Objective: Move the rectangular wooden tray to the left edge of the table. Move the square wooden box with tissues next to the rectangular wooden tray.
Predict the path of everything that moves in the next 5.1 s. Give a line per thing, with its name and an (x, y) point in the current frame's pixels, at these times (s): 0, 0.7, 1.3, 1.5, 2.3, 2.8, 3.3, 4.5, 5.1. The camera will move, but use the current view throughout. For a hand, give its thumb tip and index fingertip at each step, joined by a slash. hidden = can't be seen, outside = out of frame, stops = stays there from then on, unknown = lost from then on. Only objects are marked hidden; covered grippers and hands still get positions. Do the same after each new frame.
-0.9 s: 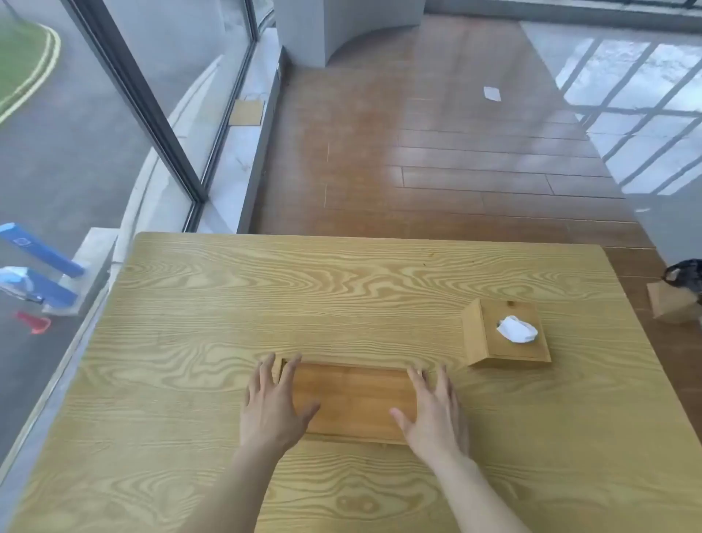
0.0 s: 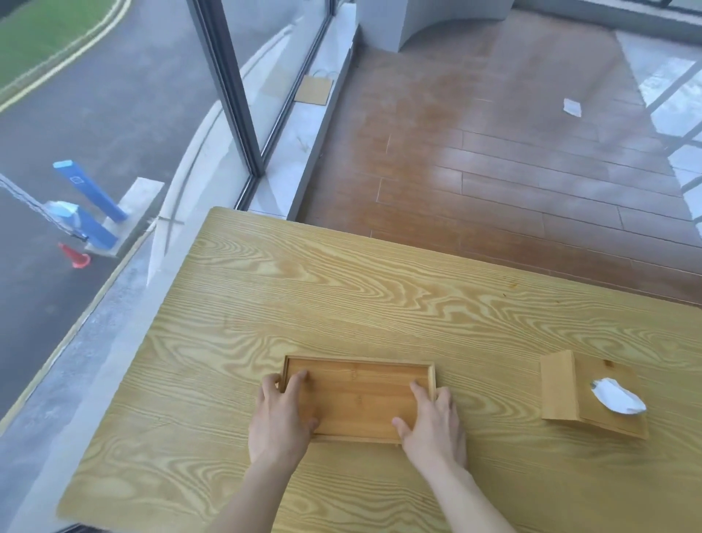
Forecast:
rectangular wooden tray: (358, 400) (208, 374) (199, 365) (204, 362) (209, 355) (211, 356) (218, 359) stops
square wooden tissue box: (598, 396) (598, 396) (598, 396) (598, 396) (598, 396) (598, 396) (598, 396) (598, 396) (569, 388)
left hand: (318, 419)/(302, 368) (179, 425)/(134, 407) (169, 414)/(130, 399) (190, 400)/(157, 368) (186, 387)/(154, 358) (178, 372)/(154, 352) (224, 299)/(203, 255) (614, 387)/(562, 343) (589, 392)/(558, 367)
right hand: (395, 416)/(417, 377) (207, 337)/(222, 308) (181, 362)/(180, 320) (195, 380)/(188, 331) (193, 364)/(180, 324) (185, 359)/(195, 310) (262, 309)/(293, 260) (658, 397)/(666, 397) (621, 401)/(618, 394)

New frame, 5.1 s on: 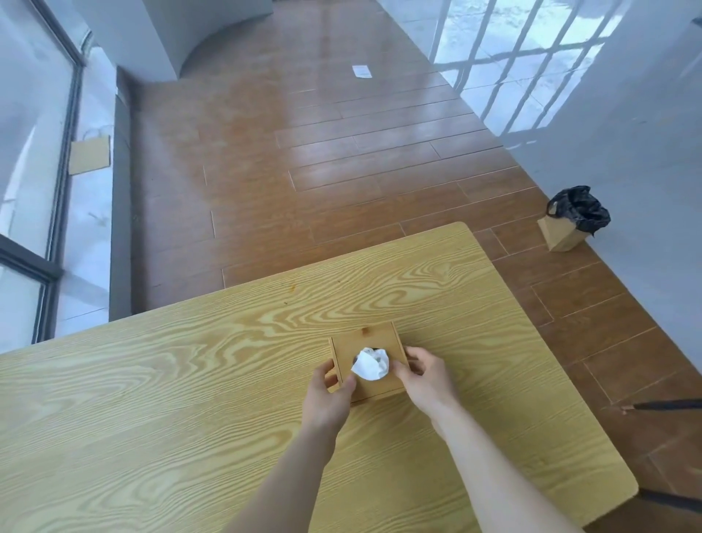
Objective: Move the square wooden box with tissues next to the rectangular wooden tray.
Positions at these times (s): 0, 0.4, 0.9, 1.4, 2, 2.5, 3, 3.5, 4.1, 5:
square wooden tissue box: (369, 364) (309, 361) (100, 394) outside outside outside outside outside outside outside
left hand: (354, 374)/(334, 359) (277, 381)/(263, 366) outside/(3, 413) outside outside outside outside outside outside outside
right hand: (389, 364)/(395, 352) (318, 364)/(330, 350) (70, 407)/(99, 384) outside outside outside outside outside outside outside

